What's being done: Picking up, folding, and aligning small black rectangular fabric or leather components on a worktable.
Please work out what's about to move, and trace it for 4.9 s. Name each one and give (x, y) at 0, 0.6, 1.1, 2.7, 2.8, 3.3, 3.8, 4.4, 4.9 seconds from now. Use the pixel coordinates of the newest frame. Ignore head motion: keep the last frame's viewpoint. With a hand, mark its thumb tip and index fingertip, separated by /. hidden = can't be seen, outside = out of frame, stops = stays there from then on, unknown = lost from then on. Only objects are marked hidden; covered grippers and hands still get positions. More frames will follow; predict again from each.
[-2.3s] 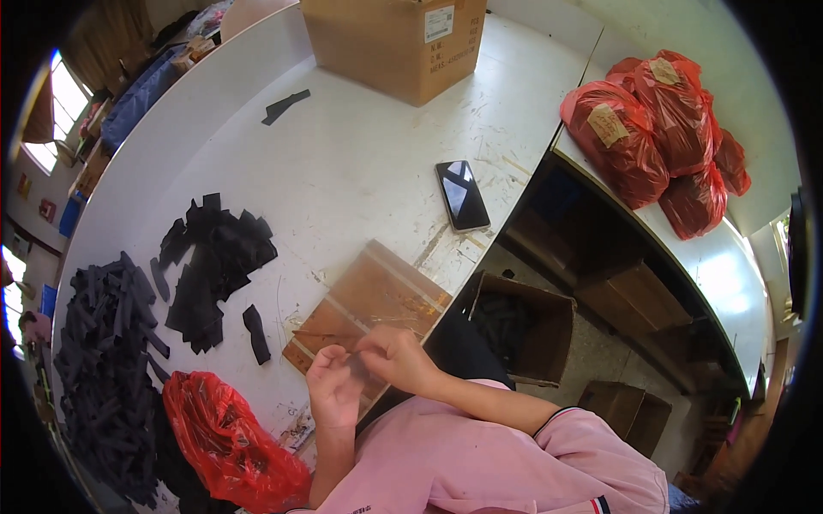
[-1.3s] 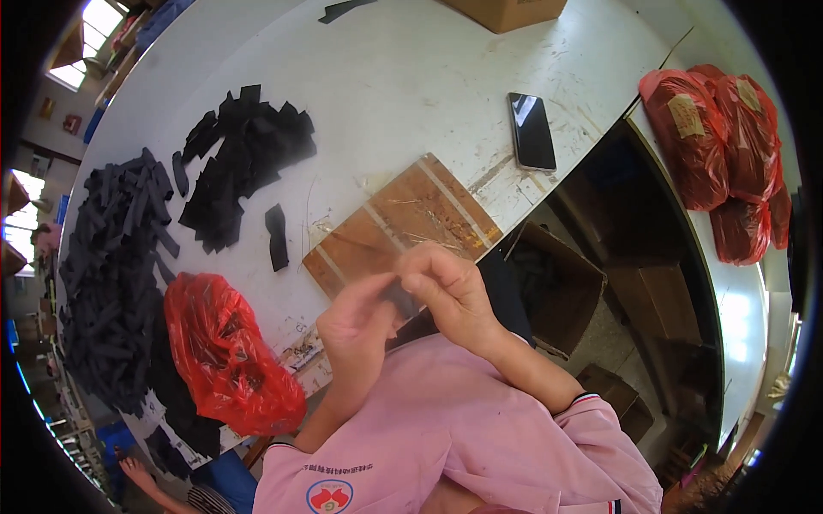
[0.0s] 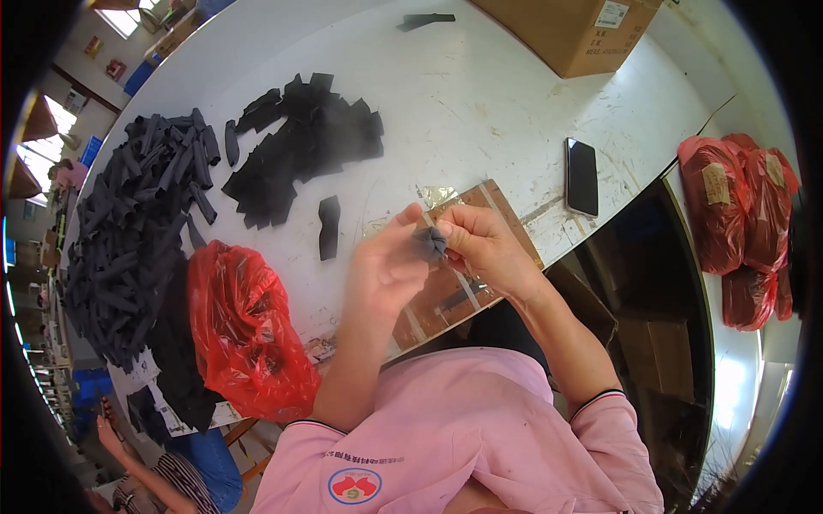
small black fabric piece: (431, 243) (461, 252) (427, 252) (444, 247) (448, 250) (421, 248) (594, 213) hidden hidden
small black fabric piece: (329, 227) (329, 227) (329, 227) (329, 227) (329, 227) (329, 227) (329, 227) (420, 288) (468, 302)
left hand: (405, 222)/(417, 203) (433, 246)/(430, 209) (413, 247)/(422, 224) (461, 259)/(459, 242) (446, 252)/(450, 233) (381, 237)/(395, 235) (323, 227)/(298, 221) (421, 306)/(408, 275) (442, 278)/(441, 269)
right hand: (438, 222)/(441, 246) (444, 217)/(450, 241) (438, 230)/(442, 248) (440, 269)/(448, 263) (442, 269)/(453, 262) (435, 270)/(459, 268) (575, 240)/(558, 271) (426, 310)/(417, 297) (461, 302)/(453, 294)

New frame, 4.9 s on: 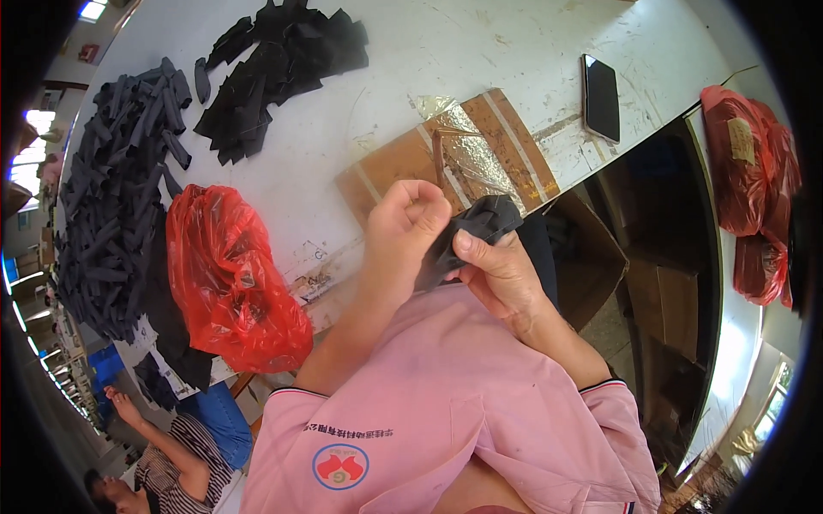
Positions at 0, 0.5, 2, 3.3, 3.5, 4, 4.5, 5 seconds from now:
small black fabric piece: (473, 231) (480, 218) (439, 266) (394, 148) (432, 160) (452, 161) (417, 168) (646, 86)
left hand: (441, 202)/(440, 191) (432, 232)/(443, 218) (436, 283)/(451, 216) (382, 162)/(376, 149) (411, 171)/(402, 141) (438, 159)/(438, 142) (361, 156)/(368, 147) (302, 131)/(279, 117)
right hand: (465, 231)/(455, 222) (489, 210)/(481, 211) (452, 221)/(448, 234) (420, 193)/(446, 153) (441, 190)/(465, 179) (444, 183)/(454, 178) (432, 190)/(462, 187) (635, 126)/(609, 174)

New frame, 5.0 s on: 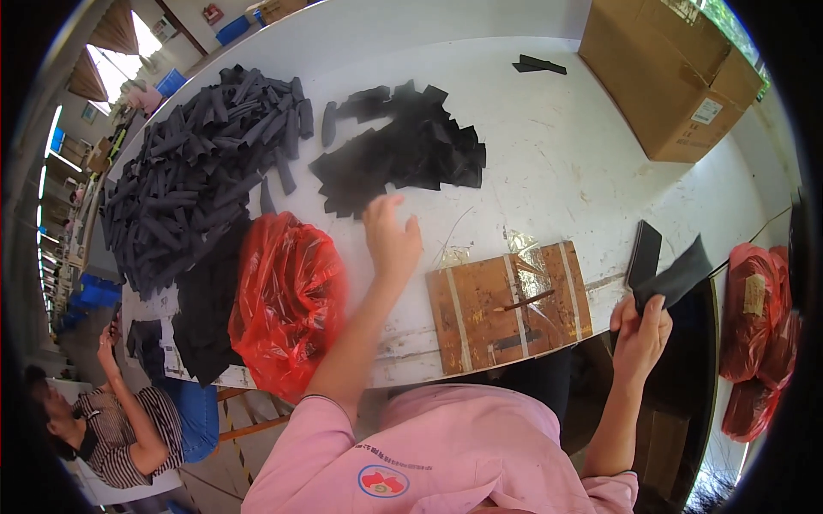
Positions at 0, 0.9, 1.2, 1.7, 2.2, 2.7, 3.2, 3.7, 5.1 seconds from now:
bunch of black fabric pieces: (356, 173) (435, 233) (459, 258) stops
small black fabric piece: hidden hidden (405, 234) (405, 232) (499, 319) (513, 331) (511, 331) (504, 332) (505, 322)
left hand: (414, 220)/(400, 199) (390, 263)/(400, 247) (426, 307)/(431, 282) (397, 216)/(384, 212) (459, 312)/(471, 299) (499, 331)/(501, 328) (496, 331)/(498, 329) (498, 329)/(497, 328) (492, 325)/(492, 307)
right hand: (662, 295)/(635, 327) (607, 380)/(595, 384) (599, 382)/(588, 384) (595, 375)/(587, 375) (485, 333)/(488, 326) (516, 345)/(523, 336) (517, 351)/(523, 335) (509, 351)/(514, 339) (514, 332)/(516, 324)

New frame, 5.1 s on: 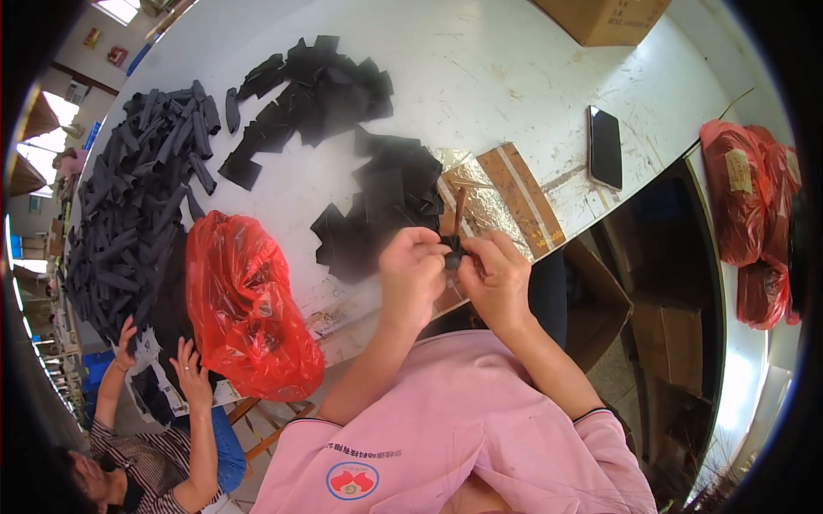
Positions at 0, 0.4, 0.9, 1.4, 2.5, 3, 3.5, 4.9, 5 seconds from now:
small black fabric piece: (453, 251) (451, 229) (462, 294) (441, 203) (493, 200) (477, 214) (446, 207) (448, 214) (460, 206)
left hand: (440, 258)/(434, 238) (433, 247)/(431, 234) (462, 312)/(476, 257) (404, 196)/(435, 170) (453, 197)/(459, 184) (452, 211)/(436, 164) (423, 213)/(425, 193) (408, 192)/(422, 193) (412, 194)/(424, 192)
right hand: (469, 260)/(467, 250) (462, 254)/(463, 262) (477, 255)/(470, 267) (462, 164)/(468, 194) (487, 199)/(480, 196) (472, 194)/(474, 206) (451, 235)/(479, 227) (465, 234)/(480, 228) (473, 227)/(480, 219)

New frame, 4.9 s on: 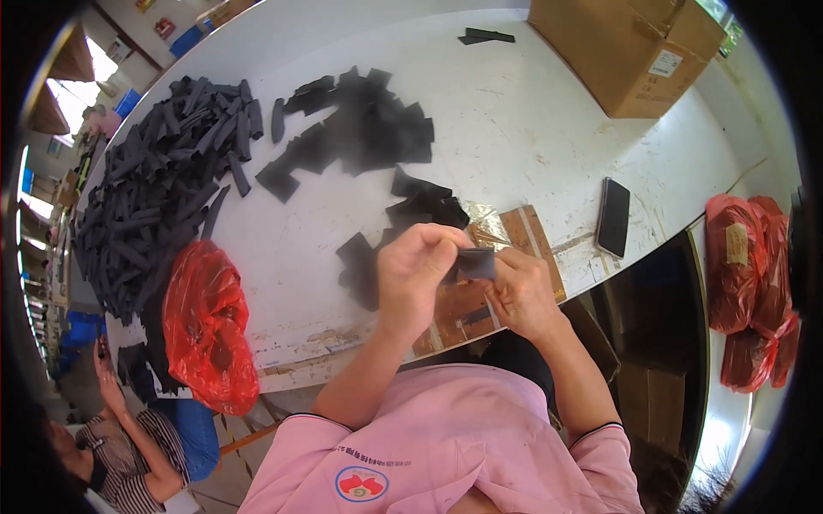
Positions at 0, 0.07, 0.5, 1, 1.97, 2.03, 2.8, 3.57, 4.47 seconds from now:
small black fabric piece: (473, 263) (484, 259) (650, 308) hidden hidden hidden hidden hidden hidden
small black fabric piece: (278, 180) (278, 180) (274, 176) (288, 188) (464, 372) (463, 371) (472, 308) (481, 355) (470, 243)
left hand: (446, 241)/(456, 243) (447, 243)/(456, 243) (300, 194)/(291, 188) (295, 209)/(294, 207) (446, 342)/(452, 346) (448, 348)/(450, 348) (459, 314)/(456, 309) (481, 367)/(496, 333) (451, 231)/(464, 216)
right hand: (482, 282)/(495, 278) (490, 277)/(497, 271) (641, 310)/(624, 332) (588, 352)/(583, 359) (467, 358)/(470, 357) (465, 358)/(468, 355) (481, 317)/(482, 308) (501, 323)/(495, 331) (481, 229)/(483, 250)

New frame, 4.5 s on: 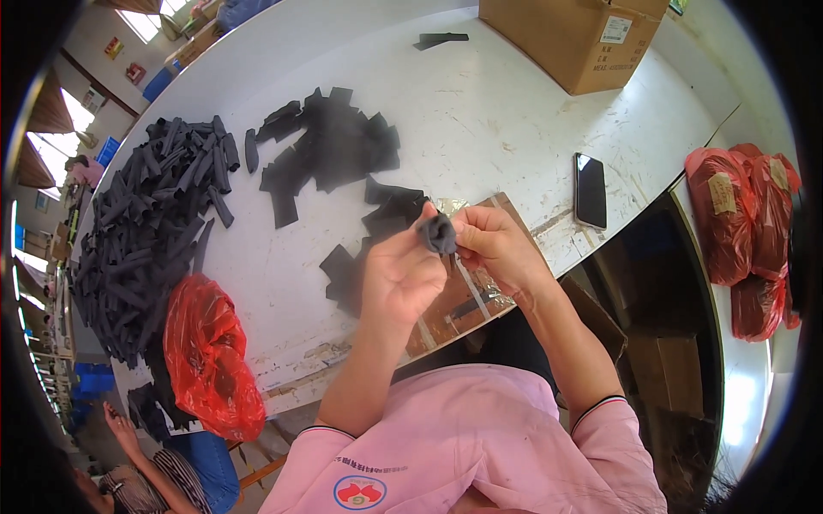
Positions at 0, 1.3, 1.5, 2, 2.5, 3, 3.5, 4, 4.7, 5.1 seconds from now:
small black fabric piece: (438, 235) (441, 254) (474, 251) (463, 245) (453, 225) (571, 314) hidden hidden hidden hidden
small black fabric piece: (338, 265) (338, 265) (338, 265) (338, 265) (334, 263) (331, 261) (462, 296) (480, 304) (473, 301) (471, 310)
left hand: (419, 227)/(429, 210) (427, 259)/(430, 236) (480, 248)/(476, 243) (454, 236)/(460, 224) (354, 222)/(356, 214) (318, 256)/(310, 260) (414, 298)/(424, 293) (470, 302)/(470, 303) (464, 304)/(468, 299) (464, 313)/(463, 307)
right hand: (450, 221)/(455, 242) (449, 273)/(472, 269) (452, 272)/(463, 263) (453, 270)/(471, 265) (457, 264)/(471, 267) (577, 327)/(572, 340) (443, 308)/(443, 294) (485, 314)/(490, 302) (486, 311)/(490, 305) (470, 329)/(476, 301)

